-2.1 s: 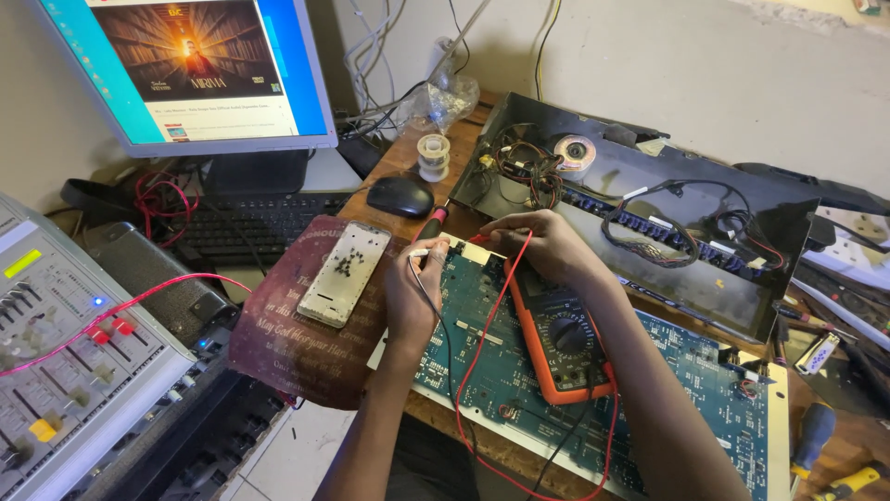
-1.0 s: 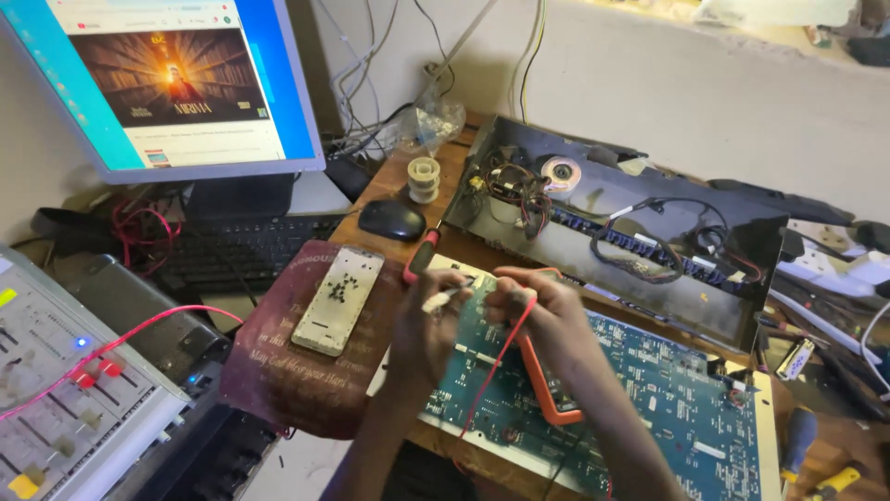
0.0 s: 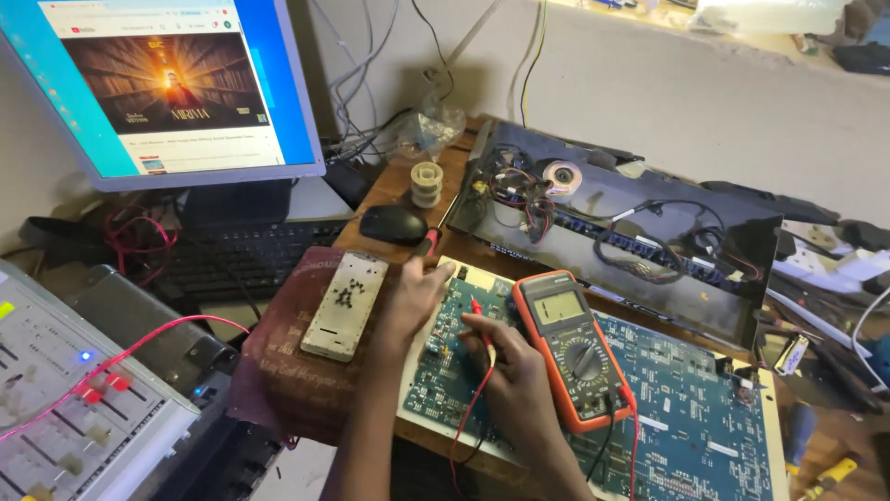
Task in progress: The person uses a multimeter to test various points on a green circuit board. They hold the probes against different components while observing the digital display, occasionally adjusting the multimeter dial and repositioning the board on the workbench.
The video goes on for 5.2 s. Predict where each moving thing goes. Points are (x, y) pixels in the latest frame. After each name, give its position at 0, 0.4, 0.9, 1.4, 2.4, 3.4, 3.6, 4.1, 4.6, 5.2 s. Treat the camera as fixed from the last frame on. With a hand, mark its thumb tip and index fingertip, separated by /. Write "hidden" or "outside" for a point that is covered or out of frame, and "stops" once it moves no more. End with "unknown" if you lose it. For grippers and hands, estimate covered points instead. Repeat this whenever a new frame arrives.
red test probe with lead: (481, 323) (484, 323) (485, 324) (515, 291) (504, 253) (500, 250) (498, 250) (499, 252) (518, 323) (492, 329)
black and white test probe with lead: (481, 342) (485, 341) (487, 342) (486, 300) (429, 267) (427, 268) (427, 267) (429, 268) (481, 342) (487, 340)
left hand: (454, 262)/(427, 261) (453, 268)/(442, 265) (452, 275)/(451, 277) (466, 316)/(491, 279) (451, 272)/(457, 273) (450, 272)/(454, 274) (453, 274)/(457, 275) (456, 274)/(462, 274) (494, 333)/(497, 333) (456, 277)/(443, 279)
right hand: (462, 341)/(460, 318) (469, 342)/(463, 318) (470, 343)/(463, 320) (483, 307)/(488, 286) (493, 255)/(489, 259) (485, 256)/(487, 267) (483, 254)/(485, 263) (485, 257)/(487, 268) (498, 325)/(488, 306) (479, 347)/(473, 323)

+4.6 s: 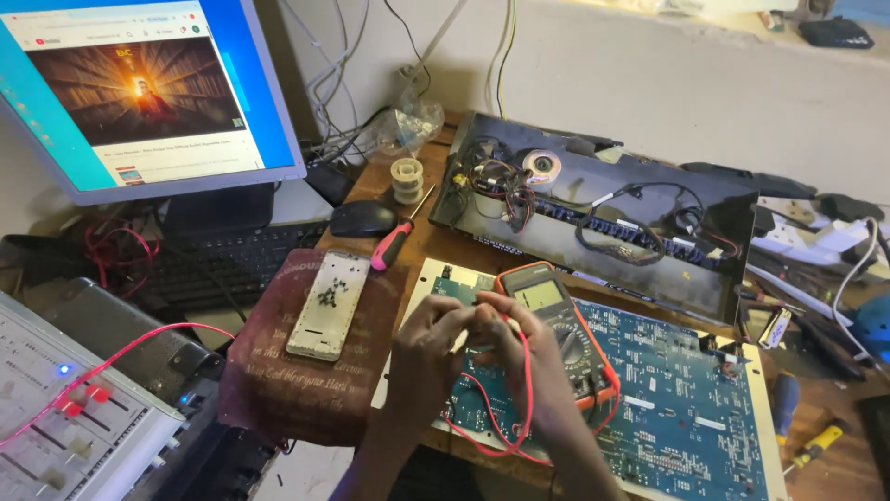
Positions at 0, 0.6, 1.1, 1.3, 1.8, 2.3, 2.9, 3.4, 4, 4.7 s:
red test probe with lead: (498, 313) (474, 320) (475, 312) (474, 311) (492, 300) (484, 300) (485, 300) (465, 297) stops
black and white test probe with lead: (462, 334) (469, 332) (469, 325) (469, 325) (477, 305) (460, 304) (457, 310) (413, 245) stops
left hand: (474, 324)/(478, 324) (438, 272)/(426, 276) (430, 268)/(440, 257) (428, 275)/(439, 258) (447, 296)/(464, 270) (462, 306)/(470, 297) (468, 318)/(464, 319) (432, 247)/(429, 243) stops
right hand: (476, 315)/(469, 299) (462, 340)/(454, 316) (465, 337)/(454, 312) (462, 337)/(454, 312) (472, 308)/(484, 301) (477, 298)/(485, 293) (480, 300)/(486, 303) (465, 307)/(457, 294) (462, 312)/(463, 285) (461, 314)/(462, 287)

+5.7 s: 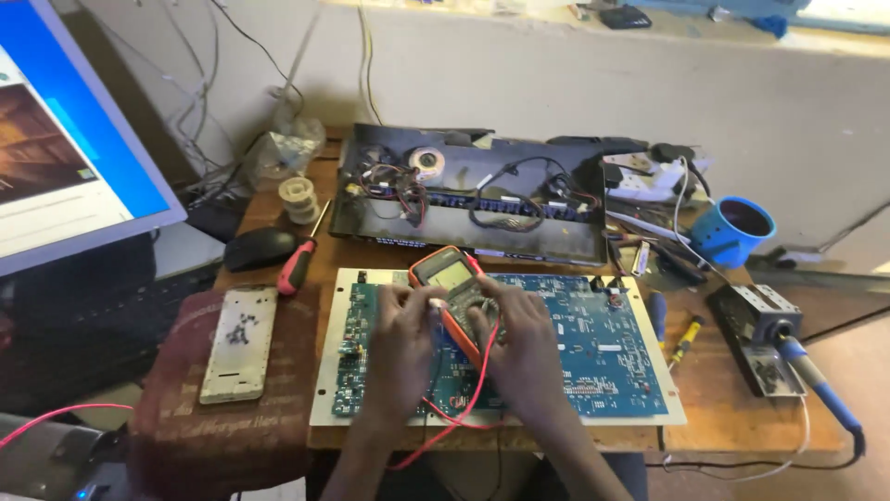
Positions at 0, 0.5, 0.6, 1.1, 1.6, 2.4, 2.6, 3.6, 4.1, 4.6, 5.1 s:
orange digital multimeter: (456, 292) (464, 290) (466, 293) (459, 293) (459, 293) (462, 295) (464, 296) (707, 325) (715, 327) (736, 341) (736, 341)
red test probe with lead: (481, 278) (491, 271) (491, 277) (498, 288) (490, 285) (493, 284) (497, 282) (730, 325) (730, 338) (776, 343) (769, 347)
black and white test probe with lead: (435, 305) (436, 324) (445, 326) (456, 337) (456, 336) (453, 336) (452, 336) (672, 360) (696, 360) (749, 323) (751, 364)
left hand: (436, 307)/(444, 294) (426, 329)/(449, 304) (443, 320)/(457, 301) (449, 328)/(459, 304) (447, 330)/(459, 306) (446, 332)/(461, 307) (445, 332)/(461, 307) (670, 358)/(711, 344) (701, 360)/(721, 348) (740, 322)/(731, 328) (790, 367)/(710, 312)
right hand: (471, 313)/(477, 280) (462, 350)/(486, 278) (457, 343)/(488, 292) (475, 319)/(490, 316) (480, 320)/(488, 310) (463, 336)/(494, 299) (464, 345)/(496, 294) (688, 362)/(733, 331) (695, 369)/(729, 344) (774, 332)/(759, 317) (809, 357)/(791, 344)

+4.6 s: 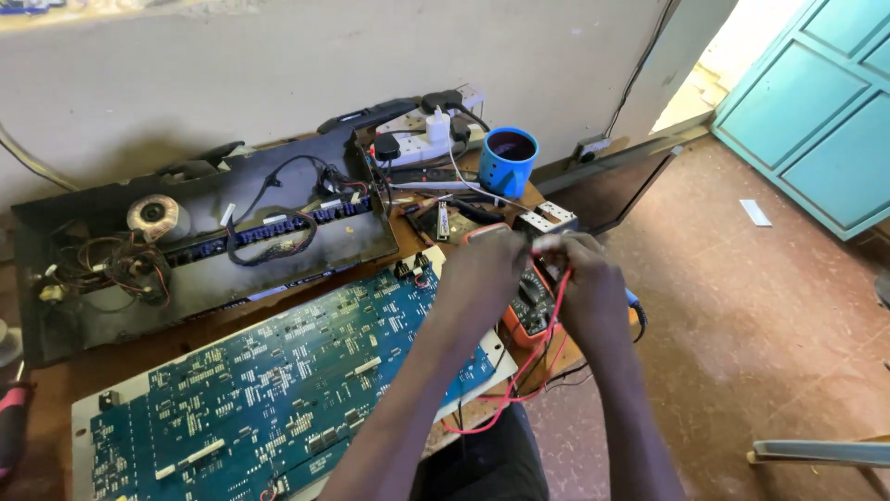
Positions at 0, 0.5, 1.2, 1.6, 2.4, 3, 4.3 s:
red test probe with lead: (556, 262) (551, 269) (469, 227) (443, 249) (450, 255) stops
black and white test probe with lead: (534, 250) (545, 290) (471, 253) (450, 266) (468, 278) stops
black soldering iron power cord: (633, 338) (633, 338) (633, 338) (633, 338) (633, 338) (598, 356) (606, 342)
left hand: (519, 259)/(517, 266) (541, 305)/(486, 265) (577, 417)/(568, 400) (559, 424)/(529, 436) (442, 336)/(437, 318) (493, 363)/(491, 332) (599, 381)/(593, 389)
right hand: (545, 257)/(530, 248) (573, 271)/(559, 264) (492, 263)/(453, 243) (461, 272)/(435, 263) (500, 356)/(496, 334) (562, 355)/(561, 349) (635, 307)/(627, 327)

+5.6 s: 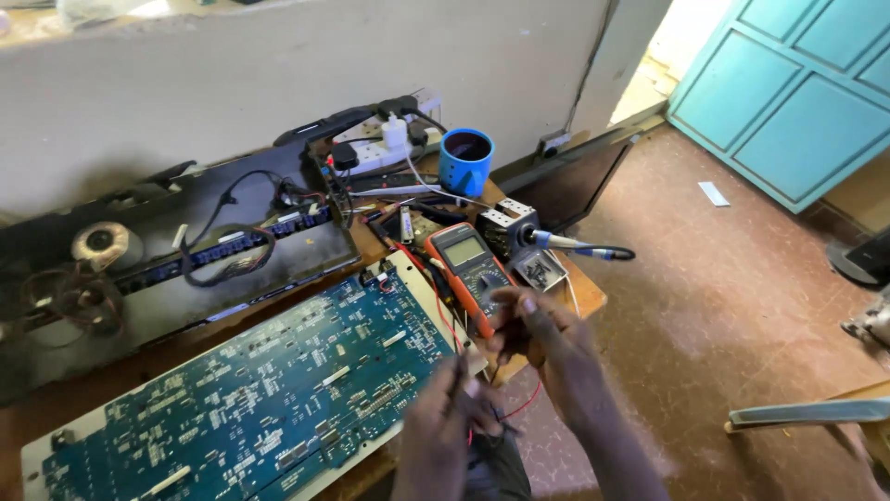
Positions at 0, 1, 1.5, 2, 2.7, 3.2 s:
black soldering iron power cord: (498, 348) (364, 303) (323, 239) (393, 262) (354, 236) (373, 111)
left hand: (476, 371)/(491, 357) (401, 360)/(418, 340) (293, 239)/(296, 219) (431, 316)/(441, 318) (325, 230)/(336, 225) (354, 313)/(358, 308)
right hand: (525, 303)/(489, 299) (388, 234)/(377, 223) (365, 304)/(370, 348) (373, 167)/(345, 177) (383, 287)/(399, 314) (359, 148)/(373, 161)

